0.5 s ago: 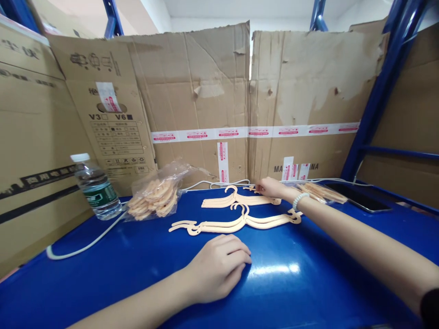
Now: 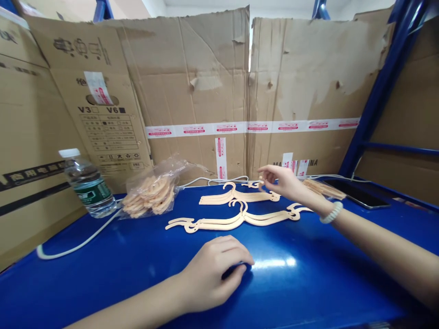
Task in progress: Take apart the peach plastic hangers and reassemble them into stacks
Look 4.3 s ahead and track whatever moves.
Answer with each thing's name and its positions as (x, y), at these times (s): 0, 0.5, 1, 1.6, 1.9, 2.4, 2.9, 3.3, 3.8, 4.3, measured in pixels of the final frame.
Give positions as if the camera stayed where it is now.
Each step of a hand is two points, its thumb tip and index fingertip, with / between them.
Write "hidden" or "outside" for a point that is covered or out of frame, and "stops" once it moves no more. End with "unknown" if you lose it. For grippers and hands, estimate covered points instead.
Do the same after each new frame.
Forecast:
peach plastic hanger body: (234, 196) (234, 196) (234, 195) (242, 184) (246, 201) (249, 209) (249, 211) (246, 217) (244, 217) (246, 194)
curved peach hanger end piece: (264, 177) (219, 222) (197, 206) (179, 200) (176, 204) (186, 208) (188, 208) (184, 211) stops
left hand: (243, 266)/(257, 269) (232, 223)/(231, 232) (216, 206)/(211, 215) (199, 207)/(195, 209) (194, 211)/(190, 218) (200, 216)/(197, 219) (202, 217)/(199, 220) (200, 220)/(195, 224) (199, 220)/(191, 224) (203, 221)/(201, 219)
right hand: (264, 182)/(257, 175) (229, 234)/(233, 228) (256, 199)/(254, 201) (260, 193)/(263, 193) (265, 208)/(262, 208) (267, 210)/(264, 212) (270, 209)/(268, 211) (268, 216)/(265, 218) (266, 223)/(262, 223) (266, 211)/(265, 213)

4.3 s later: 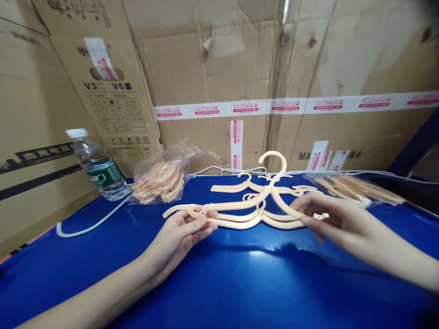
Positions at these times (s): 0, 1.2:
peach plastic hanger body: (268, 190) (264, 222)
curved peach hanger end piece: (188, 209) (189, 224)
left hand: (214, 220)/(211, 217) (221, 266)/(236, 241)
right hand: (298, 216)/(294, 218) (311, 228)/(302, 223)

